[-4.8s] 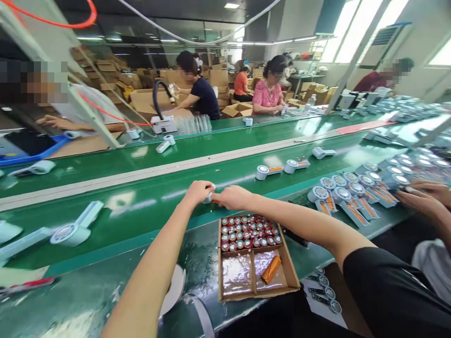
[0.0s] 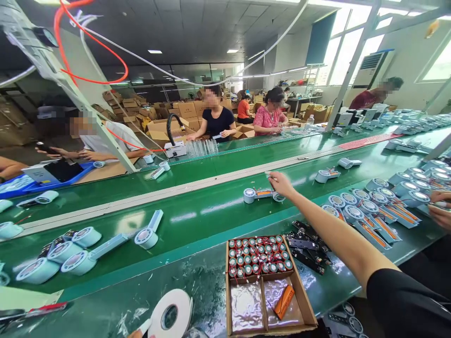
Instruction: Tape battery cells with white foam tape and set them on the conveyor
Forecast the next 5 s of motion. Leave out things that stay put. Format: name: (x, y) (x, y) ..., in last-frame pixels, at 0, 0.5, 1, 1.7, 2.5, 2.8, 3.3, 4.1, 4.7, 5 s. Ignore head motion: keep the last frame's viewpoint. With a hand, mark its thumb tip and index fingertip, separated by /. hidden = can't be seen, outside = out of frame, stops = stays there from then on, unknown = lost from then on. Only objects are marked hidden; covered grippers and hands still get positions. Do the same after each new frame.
white foam tape roll: (170, 316) outside outside (235, 329) outside outside outside outside outside (192, 306)
light blue fan housing: (149, 233) (149, 233) (149, 233) (149, 233) (149, 233) (185, 221) (215, 220) (214, 215) (253, 193) (253, 225)
orange battery cell: (284, 301) (284, 301) (284, 301) (279, 296) (342, 242) (334, 257) (302, 239) hidden hidden (261, 221)

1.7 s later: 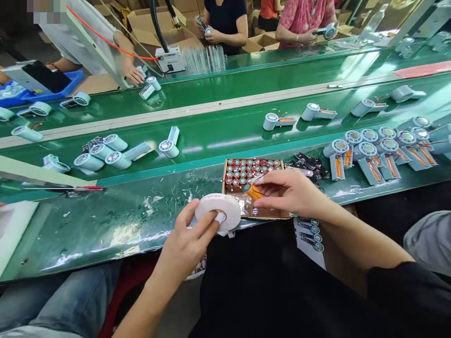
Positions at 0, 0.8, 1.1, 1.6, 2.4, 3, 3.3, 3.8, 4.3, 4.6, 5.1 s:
white foam tape roll: (218, 213) (179, 216) (180, 217) (180, 217) (180, 217) (175, 217) (183, 197) (192, 205) (168, 208) (151, 210) (192, 210)
light blue fan housing: (170, 144) (170, 144) (177, 139) (208, 142) (206, 136) (252, 116) (238, 121) stops
orange battery cell: (255, 193) (333, 162) (317, 172) (295, 159) hidden hidden (305, 112) stops
left hand: (203, 228)/(219, 224) (176, 214)/(173, 211) (187, 145)/(178, 140) (208, 147)/(208, 145) (210, 133)/(211, 132) (173, 230)/(176, 220) (185, 216)/(182, 208) (191, 214)/(190, 215) unknown
right hand: (255, 206)/(253, 192) (336, 155)/(344, 141) (319, 171)/(323, 157) (294, 156)/(300, 145) (213, 148)/(215, 143) (255, 121)/(256, 116) (218, 180)/(216, 175) (220, 269)/(228, 266) (218, 273)/(234, 271) (236, 202)/(234, 198) (236, 183)/(233, 185)

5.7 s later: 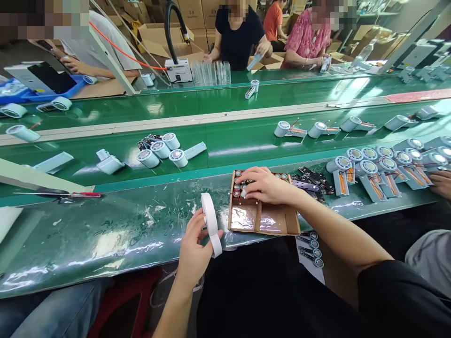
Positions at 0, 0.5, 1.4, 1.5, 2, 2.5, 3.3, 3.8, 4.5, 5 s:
white foam tape roll: (210, 222) (220, 212) (233, 218) (203, 213) (214, 170) (214, 170) (214, 170) (196, 171) (169, 205) (203, 209)
light blue fan housing: (186, 155) (186, 155) (186, 155) (186, 155) (208, 150) (237, 150) (240, 144) (259, 130) (287, 129) (287, 129)
orange battery cell: hidden (256, 190) (259, 186) (300, 161) (313, 171) (284, 143) (243, 148) hidden hidden hidden
left hand: (220, 230)/(215, 217) (222, 228)/(224, 221) (230, 232)/(233, 222) (210, 231)/(209, 222) (208, 161)/(206, 156) (230, 154)/(232, 153) (239, 137)/(239, 137) (195, 184)/(200, 176) (185, 224)/(178, 210) (206, 232)/(207, 218)
right hand: (247, 195)/(246, 198) (254, 190)/(251, 163) (265, 184)/(270, 166) (297, 169)/(305, 154) (313, 175)/(326, 153) (283, 145)/(287, 132) (245, 153)/(241, 150) (255, 140)/(256, 133) (241, 201)/(242, 199) (252, 175)/(251, 166)

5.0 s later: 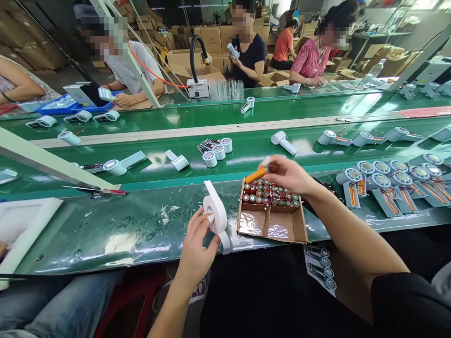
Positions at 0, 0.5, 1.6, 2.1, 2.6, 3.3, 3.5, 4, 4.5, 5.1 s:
white foam tape roll: (215, 210) (240, 208) (183, 221) stops
light blue fan housing: (177, 161) (177, 161) (177, 161) (189, 155) (200, 163) (202, 163) (205, 164) (208, 164) (212, 165) (220, 162)
orange battery cell: (256, 175) (271, 194) (342, 186) (366, 202) (319, 181) (231, 155) (222, 158) (217, 160) (222, 162) (225, 163)
left hand: (216, 233)/(218, 219) (227, 227)/(239, 223) (185, 188)/(181, 182) (192, 169)/(185, 161) (194, 171)/(198, 163) (204, 168)/(206, 169) (206, 168)/(209, 169) (210, 169)/(212, 166) (214, 166)/(214, 165) (221, 158)/(217, 156)
right hand: (261, 180)/(260, 172) (268, 189)/(261, 183) (336, 186)/(344, 179) (360, 202)/(365, 197) (318, 181)/(323, 169) (231, 160)/(229, 148) (221, 160)/(219, 150) (216, 163)/(215, 160) (222, 165)/(223, 163) (223, 167)/(224, 164)

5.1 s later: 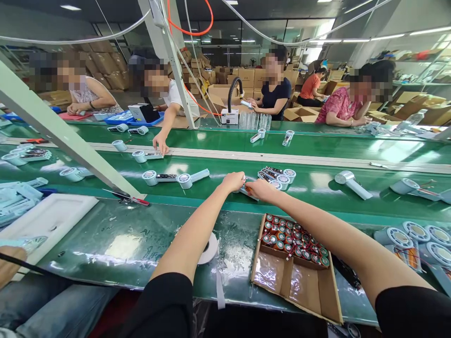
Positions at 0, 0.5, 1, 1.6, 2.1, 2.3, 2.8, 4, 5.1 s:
white foam tape roll: (209, 248) (209, 248) (209, 248) (209, 248) (205, 243) (211, 233) (227, 213) (232, 247) (257, 252)
light blue fan housing: (246, 189) (247, 189) (256, 191) (257, 188) (260, 182) (260, 182) (260, 185) (311, 187) (311, 187)
orange battery cell: (249, 190) (255, 192) (262, 194) (261, 187) (319, 181) stops
left hand: (246, 183)/(242, 181) (249, 184)/(245, 181) (255, 185)/(251, 181) (257, 179)/(252, 175) (202, 260)/(204, 246) (209, 249)/(208, 237) (228, 225)/(224, 218) (235, 263)/(234, 250) (251, 272)/(255, 261)
right hand: (247, 193)/(247, 190) (249, 198)/(250, 192) (258, 195)/(260, 190) (265, 189)/(264, 184) (372, 290)/(360, 285) (334, 251)/(324, 240) (266, 185)/(265, 179) (278, 239)/(279, 235) (277, 236)/(275, 234)

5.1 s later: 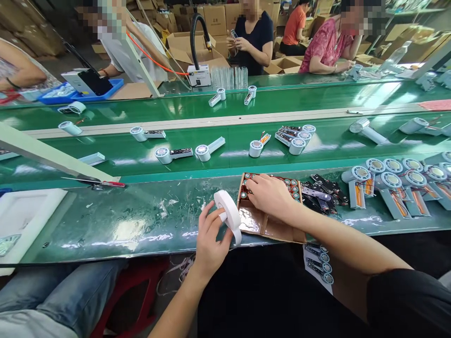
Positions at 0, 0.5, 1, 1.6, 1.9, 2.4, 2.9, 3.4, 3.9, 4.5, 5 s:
white foam tape roll: (227, 208) (229, 209) (235, 211) (236, 212) (237, 213) (182, 215) (172, 216) stops
light blue fan housing: (208, 149) (208, 149) (208, 149) (208, 149) (208, 149) (208, 149) (236, 142) (248, 147) (247, 149) (253, 148) (258, 147)
orange battery cell: hidden (265, 189) (256, 211) (257, 204) (264, 190) (330, 172) (279, 194) (277, 196) (274, 146) (257, 153) hidden
left hand: (227, 225)/(230, 216) (228, 224)/(231, 219) (224, 227)/(237, 224) (225, 226)/(238, 223) (245, 226)/(245, 223) (190, 227)/(184, 223) (235, 153)/(232, 149) (239, 156)/(240, 155) (244, 151)/(243, 150) (251, 144)/(251, 142) (252, 141)/(255, 139)
right hand: (251, 193)/(250, 192) (275, 180)/(282, 171) (258, 200)/(251, 196) (260, 209)/(265, 219) (265, 192)/(264, 183) (331, 178)/(345, 162) (280, 198)/(282, 183) (279, 201)/(282, 186) (273, 148)/(274, 136) (260, 156)/(254, 150) (256, 159)/(257, 153)

